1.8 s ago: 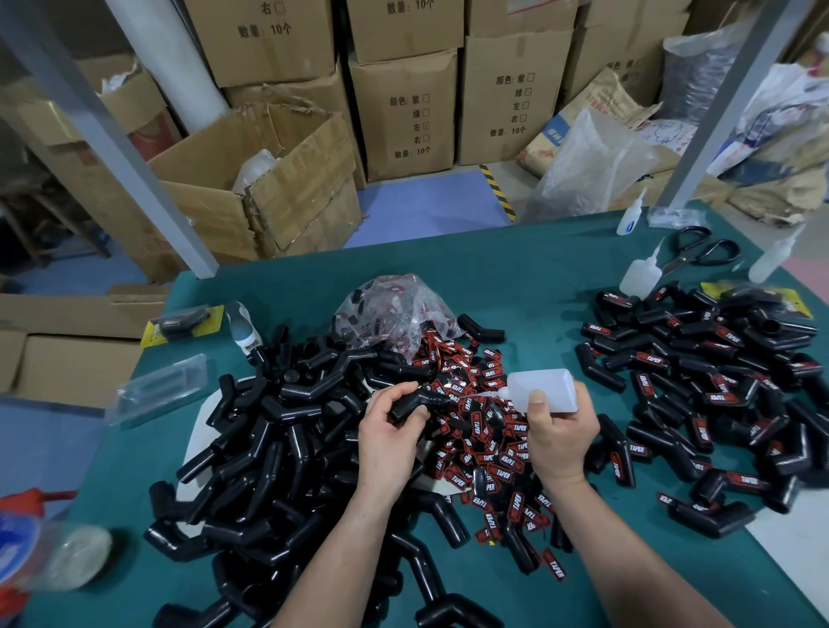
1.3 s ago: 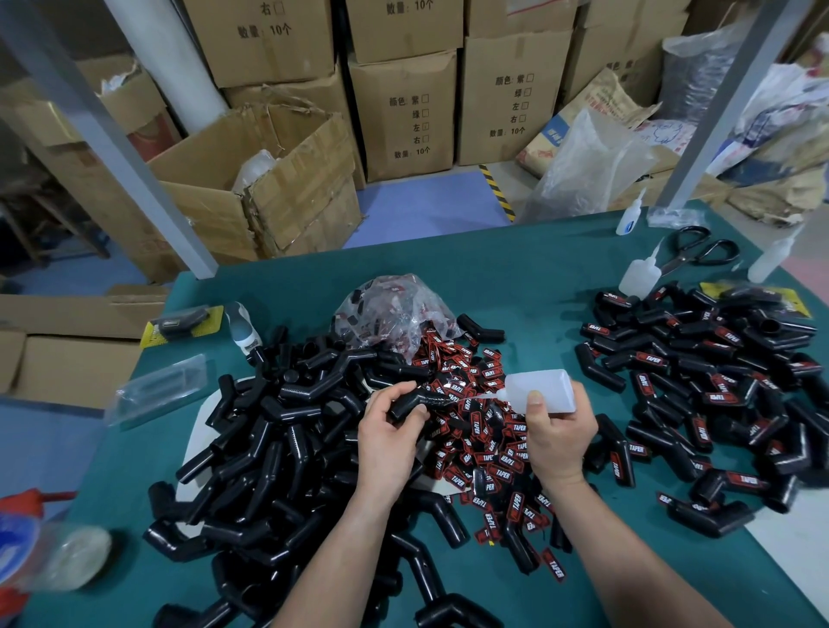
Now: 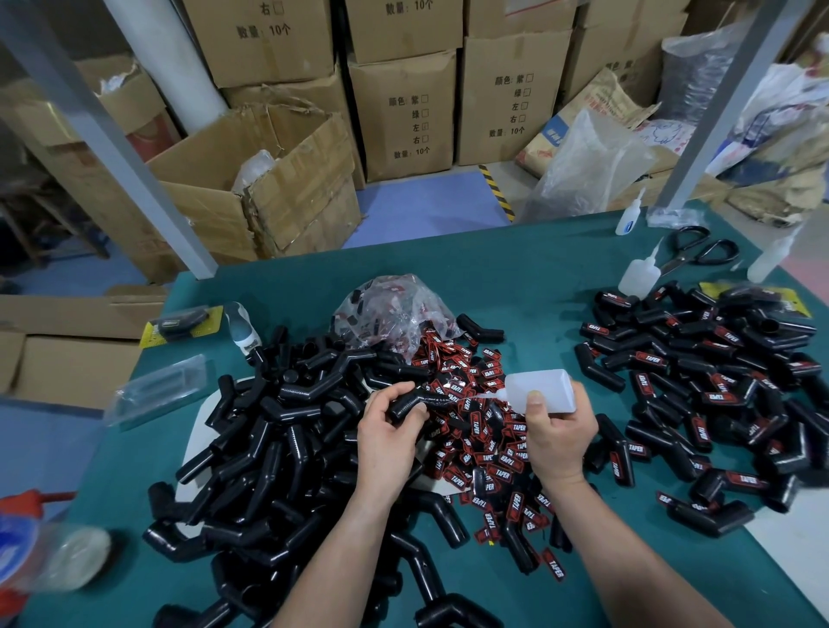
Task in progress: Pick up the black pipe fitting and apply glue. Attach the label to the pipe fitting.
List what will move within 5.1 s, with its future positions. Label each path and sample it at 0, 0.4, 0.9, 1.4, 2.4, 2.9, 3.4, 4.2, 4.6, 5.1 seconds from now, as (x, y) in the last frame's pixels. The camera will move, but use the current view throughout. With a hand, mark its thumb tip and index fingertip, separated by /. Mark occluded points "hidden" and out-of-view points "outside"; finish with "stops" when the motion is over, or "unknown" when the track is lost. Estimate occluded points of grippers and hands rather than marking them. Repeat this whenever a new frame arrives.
white plastic glue bottle: (538, 392) (536, 391) (542, 391) (540, 391) (536, 394) (527, 367) (532, 367) stops
small red and black label: hidden hidden hidden hidden hidden hidden hidden hidden (477, 427) (474, 395)
right hand: (535, 392)/(540, 390) (533, 390)/(540, 389) (540, 391)/(543, 389) (538, 390)/(540, 391) (535, 392)/(536, 392) (525, 374)/(533, 351) (530, 375)/(537, 358) (487, 416)/(485, 417) (468, 433)/(471, 411) (481, 399)/(472, 397)

